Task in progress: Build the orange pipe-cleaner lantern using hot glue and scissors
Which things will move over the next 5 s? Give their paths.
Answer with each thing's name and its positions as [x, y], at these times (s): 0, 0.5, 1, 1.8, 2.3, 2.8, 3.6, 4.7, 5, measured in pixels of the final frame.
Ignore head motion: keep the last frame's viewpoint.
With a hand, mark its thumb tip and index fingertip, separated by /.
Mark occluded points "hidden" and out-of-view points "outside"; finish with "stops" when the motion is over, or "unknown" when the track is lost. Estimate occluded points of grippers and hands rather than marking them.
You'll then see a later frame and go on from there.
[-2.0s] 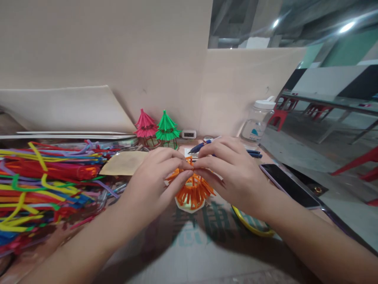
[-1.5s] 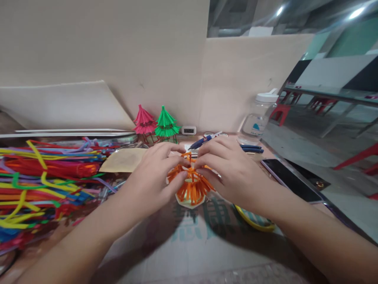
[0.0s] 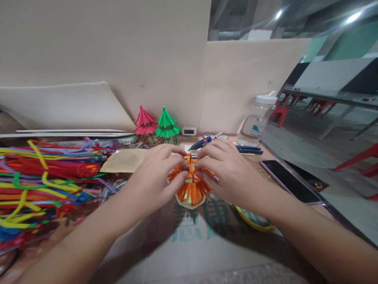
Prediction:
left hand: [184, 170]/[188, 173] [176, 165]/[181, 168] [180, 165]/[183, 165] [190, 169]/[191, 167] [191, 170]/[192, 168] [192, 170]/[192, 169] [186, 176]/[188, 160] [188, 177]/[190, 168] [188, 176]/[190, 167]
right hand: [198, 167]/[196, 173] [206, 173]/[200, 175] [195, 174]/[189, 175] [195, 176]/[189, 177] [196, 176]/[189, 177] [196, 177]/[190, 177] [204, 176]/[188, 169] [197, 175]/[189, 176] [197, 175]/[191, 178]

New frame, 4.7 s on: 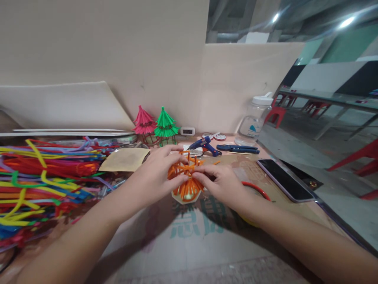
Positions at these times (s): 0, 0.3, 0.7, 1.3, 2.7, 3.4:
orange pipe-cleaner lantern: [187, 179] [187, 179] [189, 177] [191, 177] [192, 188] [192, 188]
orange pipe cleaner: [217, 163] [217, 163] [215, 163] [212, 162] [203, 158] [207, 183]
left hand: [186, 175]/[188, 166] [186, 173]/[188, 165] [184, 170]/[191, 154] [180, 167]/[184, 150] [181, 165]/[186, 159] [204, 185]/[203, 184]
right hand: [195, 173]/[187, 174] [195, 173]/[190, 176] [209, 156]/[203, 145] [213, 162]/[205, 159] [229, 158]/[226, 163] [212, 182]/[205, 184]

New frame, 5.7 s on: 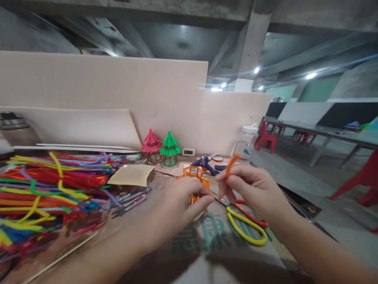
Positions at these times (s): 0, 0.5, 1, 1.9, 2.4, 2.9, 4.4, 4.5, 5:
orange pipe-cleaner lantern: [195, 181] [195, 181] [195, 181] [195, 181] [193, 189] stops
orange pipe cleaner: [229, 167] [204, 174] [206, 182] [192, 169] [202, 173] [201, 178] [196, 179] stops
left hand: [210, 194]/[209, 199] [194, 173]/[193, 176] [205, 187]/[204, 186] [187, 169]/[186, 172] [195, 189]/[197, 161] [201, 195]/[199, 164] [189, 179]/[192, 182] [189, 179]/[193, 182] [193, 180]/[192, 184]
right hand: [222, 179]/[215, 183] [218, 177]/[213, 176] [210, 185]/[206, 187] [199, 172]/[194, 173] [210, 175]/[203, 175] [208, 180]/[202, 181] [206, 181]/[197, 183] stops

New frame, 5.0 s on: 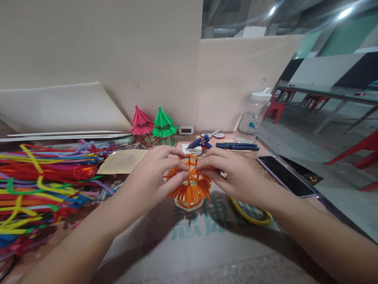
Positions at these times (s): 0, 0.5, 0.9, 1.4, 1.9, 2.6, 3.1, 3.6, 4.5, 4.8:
red and yellow scissors: [245, 209] [245, 209] [245, 209] [245, 209] [245, 209] [245, 209] [245, 209] [238, 197] [238, 201] [231, 202]
orange pipe cleaner: [192, 170] [193, 170] [192, 170] [193, 170] [195, 167] [214, 171] [212, 167] [204, 140] [178, 118] [196, 142]
left hand: [187, 171]/[187, 174] [186, 171]/[186, 175] [186, 172]/[187, 175] [187, 171]/[187, 175] [189, 172]/[194, 167] [201, 191]/[230, 180] [196, 174]/[198, 181] [180, 157]/[179, 162] [154, 142]/[154, 149] [172, 161]/[173, 167]
right hand: [204, 170]/[195, 172] [205, 172]/[197, 174] [204, 172]/[198, 175] [203, 173]/[198, 174] [203, 169]/[199, 170] [220, 170]/[215, 172] [231, 173]/[225, 167] [240, 199]/[229, 185] [232, 228]/[214, 189] [213, 230]/[200, 190]

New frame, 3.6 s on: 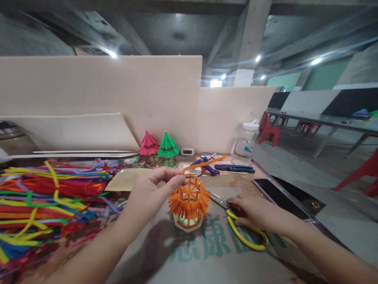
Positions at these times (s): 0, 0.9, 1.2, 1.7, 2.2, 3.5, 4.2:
red and yellow scissors: [238, 220] [233, 220] [225, 219] [227, 224] [228, 222] [232, 211] [232, 211]
blue hot glue gun: [203, 164] [203, 164] [203, 164] [203, 164] [203, 164] [203, 164] [211, 158]
orange pipe cleaner: [203, 163] [184, 147] [197, 165] [205, 180] [205, 178] hidden hidden
left hand: [184, 176]/[183, 181] [167, 164]/[165, 169] [178, 179]/[179, 184] [185, 194]/[189, 199] [188, 192]/[189, 197] [174, 170]/[178, 167] [186, 195]/[180, 170]
right hand: [239, 222]/[228, 207] [227, 244]/[213, 207] [209, 242]/[199, 207] [213, 249]/[201, 214] [215, 240]/[203, 211] [218, 179]/[216, 171] [208, 165]/[210, 164]

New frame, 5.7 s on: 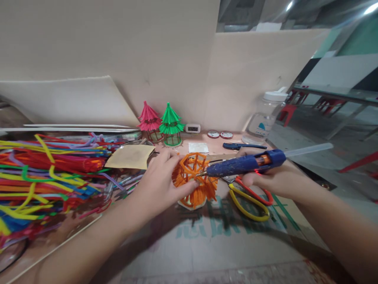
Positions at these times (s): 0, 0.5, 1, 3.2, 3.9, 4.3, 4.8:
blue hot glue gun: [249, 164] [248, 165] [248, 164] hidden [221, 137] [208, 139] [214, 139]
left hand: [196, 180]/[191, 164] [197, 182]/[188, 166] [197, 183]/[188, 166] [190, 177]/[187, 155] [197, 182]/[194, 165] [167, 156]/[171, 149] [188, 157]/[187, 138]
right hand: [234, 181]/[244, 173] [236, 182]/[238, 170] [242, 182]/[238, 172] unknown

